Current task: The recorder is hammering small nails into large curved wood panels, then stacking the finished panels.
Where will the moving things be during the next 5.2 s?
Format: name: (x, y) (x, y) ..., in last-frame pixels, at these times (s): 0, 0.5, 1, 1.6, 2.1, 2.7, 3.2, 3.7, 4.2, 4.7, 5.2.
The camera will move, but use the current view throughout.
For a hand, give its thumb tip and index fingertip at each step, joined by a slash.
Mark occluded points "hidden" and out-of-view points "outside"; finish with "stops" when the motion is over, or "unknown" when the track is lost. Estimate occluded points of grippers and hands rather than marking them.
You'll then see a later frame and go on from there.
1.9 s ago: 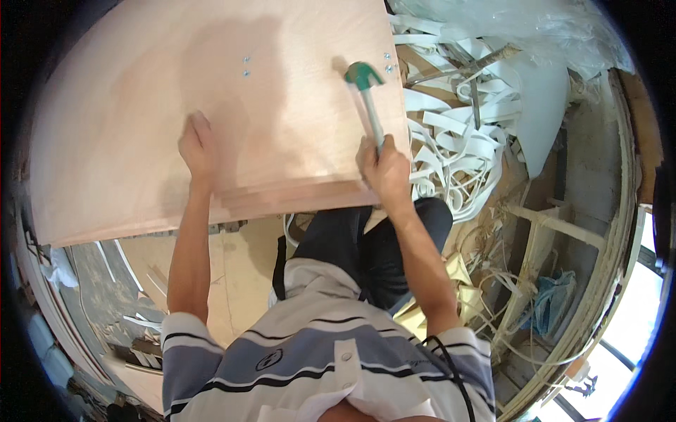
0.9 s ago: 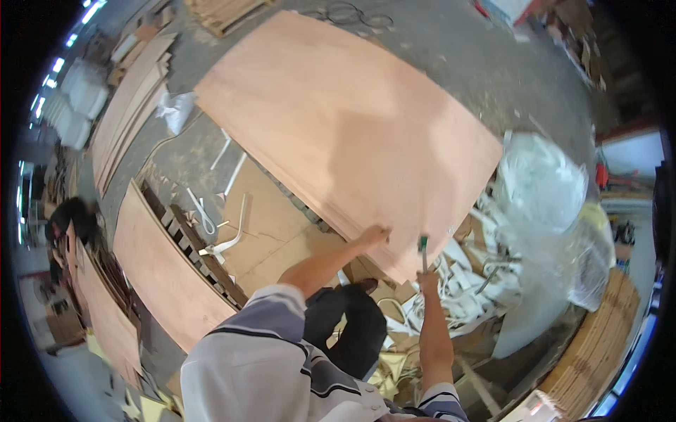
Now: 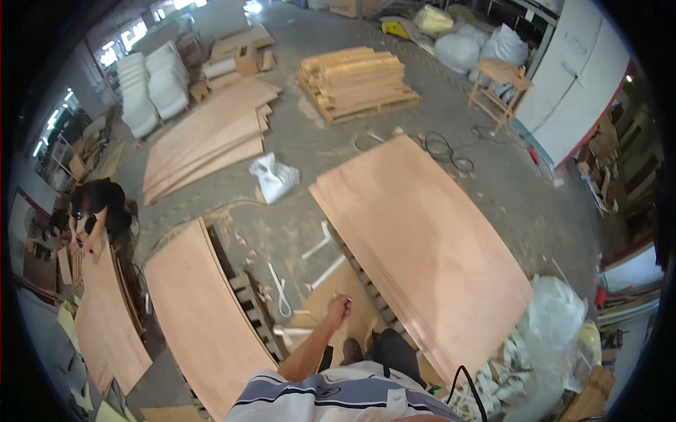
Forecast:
green claw hammer: (424, 315) (390, 275) (382, 237) (371, 248) (372, 257) (373, 246) (373, 245) (370, 202) (372, 193) (391, 202) hidden
left hand: (341, 298)/(340, 302) (304, 230)/(304, 235) (327, 178)/(325, 179) (372, 193)/(371, 194) (376, 189)/(375, 190) (381, 195)/(381, 195) (382, 196)/(382, 196) (378, 183)/(375, 186) (363, 171)/(366, 172) stops
right hand: (415, 290)/(418, 294) (386, 247)/(387, 255) (378, 245)/(375, 256) (361, 254)/(360, 260) (354, 257)/(356, 264) (360, 247)/(351, 253) (361, 247)/(352, 253) (364, 208)/(355, 213) (365, 201)/(364, 207) (366, 206)/(366, 213) unknown

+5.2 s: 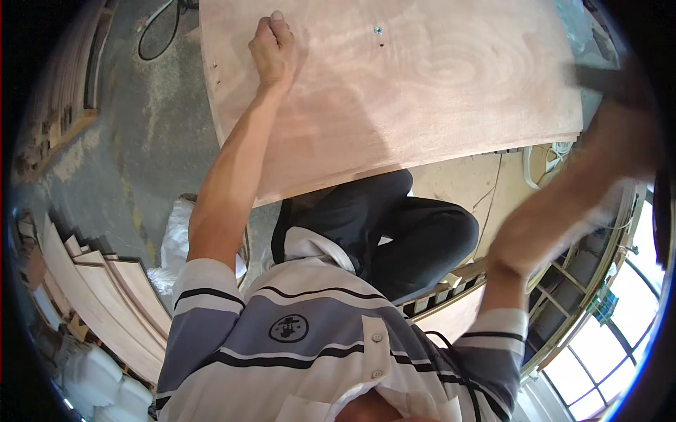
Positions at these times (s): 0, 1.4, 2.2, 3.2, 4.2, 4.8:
left hand: (279, 17)/(286, 30) (295, 19)/(315, 17) (365, 24)/(363, 31) (381, 33)/(375, 38) (373, 33)/(356, 37) (375, 36)/(359, 36)

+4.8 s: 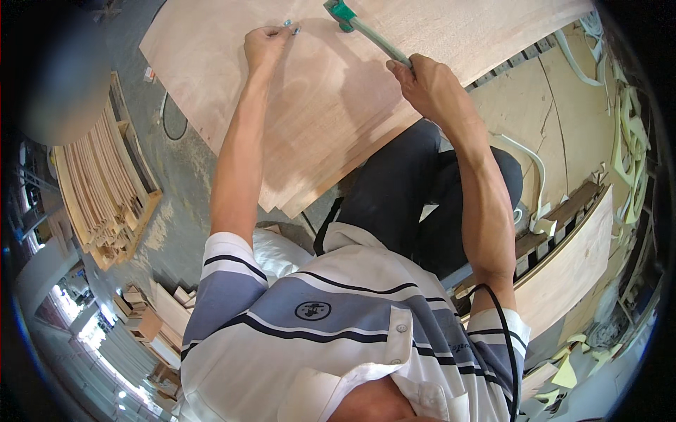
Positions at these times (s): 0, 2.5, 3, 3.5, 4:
green claw hammer: (368, 33) hidden (351, 16) (368, 62) (386, 49)
handful of small metal nails: hidden hidden hidden (255, 114) (237, 143)
left hand: (295, 27)/(288, 35) (231, 90)/(233, 84) (230, 82)/(234, 77) (245, 106)/(249, 99) (230, 131)/(234, 124)

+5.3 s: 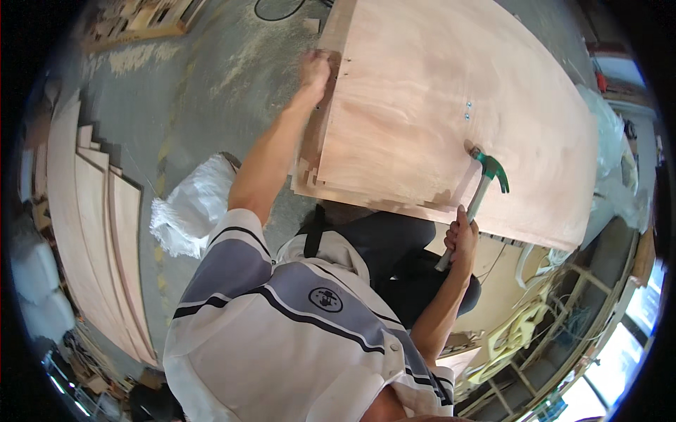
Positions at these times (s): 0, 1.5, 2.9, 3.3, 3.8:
green claw hammer: (483, 188) (483, 188) (522, 171) (459, 125) (452, 126)
left hand: (330, 51)/(331, 56) (353, 51)/(349, 51) (349, 37)/(344, 37) (322, 45)/(318, 45) (352, 42)/(352, 41)
right hand: (463, 207)/(463, 224) (462, 209)/(463, 224) (495, 198)/(492, 212) (455, 171)/(458, 176) (446, 161)/(449, 164)

